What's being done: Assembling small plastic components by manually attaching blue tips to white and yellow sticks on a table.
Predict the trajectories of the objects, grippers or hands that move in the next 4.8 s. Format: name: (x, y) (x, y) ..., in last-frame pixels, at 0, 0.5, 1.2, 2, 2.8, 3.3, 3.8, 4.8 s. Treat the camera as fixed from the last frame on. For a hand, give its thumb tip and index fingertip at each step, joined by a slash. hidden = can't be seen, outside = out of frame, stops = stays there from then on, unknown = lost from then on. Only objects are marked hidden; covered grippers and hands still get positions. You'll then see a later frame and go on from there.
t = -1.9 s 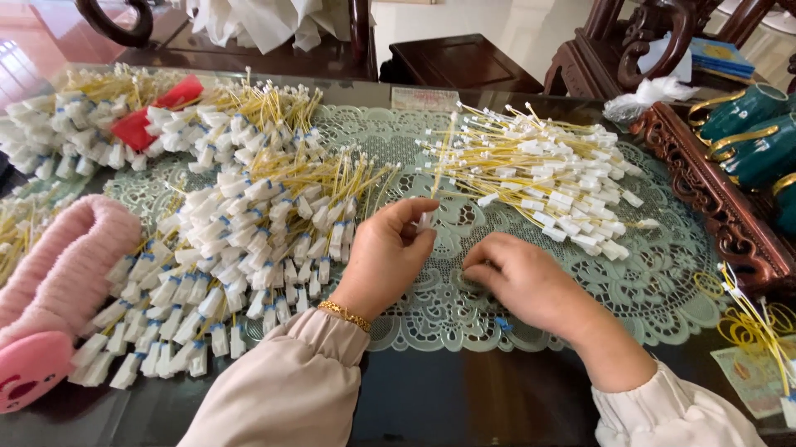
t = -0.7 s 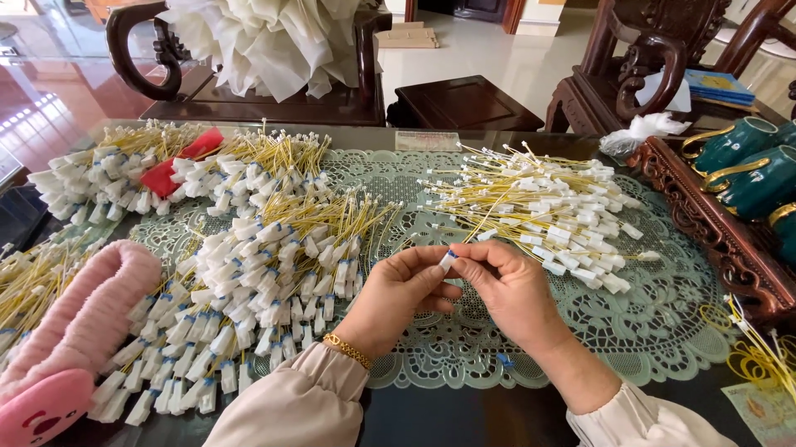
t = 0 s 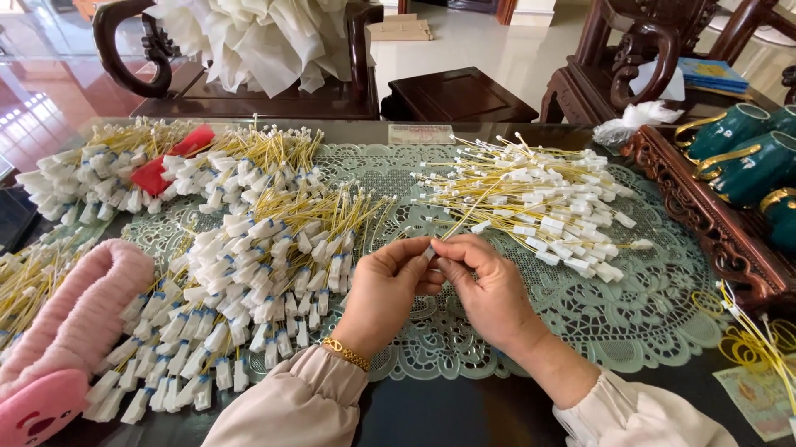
yellow stick with white connector: hidden (457, 222) (436, 242) (451, 231) (476, 230) (473, 231) (472, 233) hidden
small blue plastic tip: hidden (487, 309) (487, 309) hidden (451, 249) (445, 245) (442, 247) hidden
left hand: (423, 259)/(435, 244) (341, 227)/(336, 217) (426, 252)/(427, 235) (425, 250)/(428, 249) (443, 260)/(447, 254) (436, 256)/(444, 251) (432, 256)/(441, 250) (340, 227)/(337, 218)
right hand: (442, 259)/(427, 245) (493, 224)/(483, 215) (449, 241)/(439, 220) (478, 276)/(477, 273) (447, 254)/(453, 241) (449, 253)/(445, 241) (447, 256)/(440, 245) (526, 229)/(520, 223)

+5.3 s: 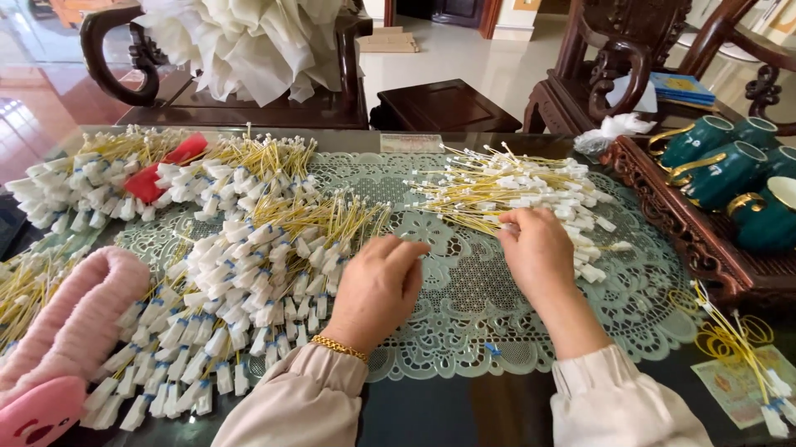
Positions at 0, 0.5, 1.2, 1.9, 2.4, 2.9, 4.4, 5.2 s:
yellow stick with white connector: (479, 217) (415, 219) (403, 206) (458, 232) (460, 233) (457, 231) (461, 231) hidden
small blue plastic tip: (489, 346) (489, 347) (490, 347) (452, 249) (443, 255) (440, 260) (438, 254) hidden
left hand: (414, 261)/(429, 253) (440, 270)/(448, 261) (415, 254)/(422, 234) (427, 273)/(428, 261) (435, 277)/(433, 260) (441, 277)/(436, 262) (433, 268)/(438, 254) (410, 249)/(409, 239)
right hand: (499, 237)/(503, 226) (443, 259)/(451, 235) (491, 354)/(496, 339) (458, 251)/(454, 249) (446, 258)/(445, 250) (445, 263)/(440, 255) (448, 256)/(437, 251) (455, 265)/(435, 246)

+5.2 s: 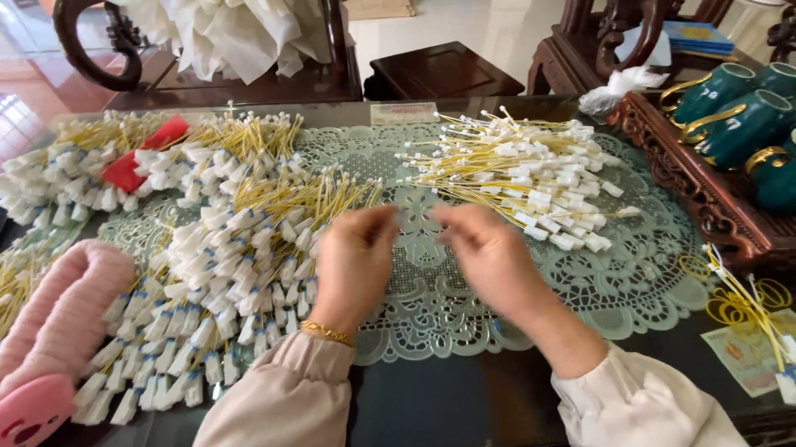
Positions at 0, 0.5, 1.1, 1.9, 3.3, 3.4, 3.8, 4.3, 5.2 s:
yellow stick with white connector: hidden hidden (487, 212) (430, 200) (451, 196) (451, 194) (449, 194) (450, 201) (433, 199)
small blue plastic tip: (497, 323) (497, 323) (497, 323) (497, 323) (435, 220) (431, 212) (429, 212) (426, 215) (414, 212)
left hand: (400, 223)/(399, 212) (336, 210)/(338, 201) (422, 247)/(431, 241) (420, 238)/(419, 222) (422, 233)/(423, 219) (421, 230)/(422, 217) (420, 230)/(420, 215) (413, 228)/(416, 216) (404, 226)/(404, 213)
right hand: (448, 238)/(426, 219) (516, 232)/(523, 230) (496, 231)/(506, 250) (487, 298)/(481, 299) (430, 215)/(434, 212) (430, 215)/(431, 210) (433, 216)/(432, 206) (439, 215)/(427, 213) (430, 223)/(416, 211)

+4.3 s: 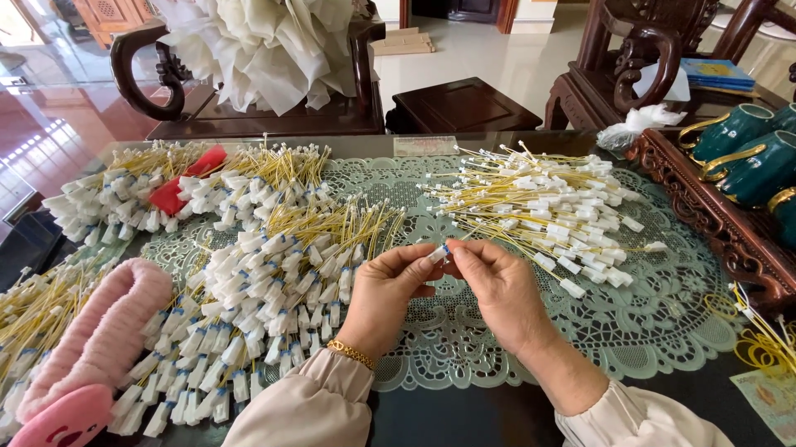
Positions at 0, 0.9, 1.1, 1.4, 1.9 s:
yellow stick with white connector: (468, 236) (451, 233) (439, 247) hidden hidden
small blue plastic tip: (444, 248) (432, 245) (414, 254) hidden hidden
left hand: (432, 260)/(435, 248) (422, 258)/(422, 245) (411, 276)/(409, 263) (305, 287)/(305, 272) (368, 320)/(362, 288)
right hand: (457, 249)/(445, 246) (448, 256)/(435, 244) (467, 242)/(462, 232) (464, 258)/(461, 243) (401, 236)/(394, 214)

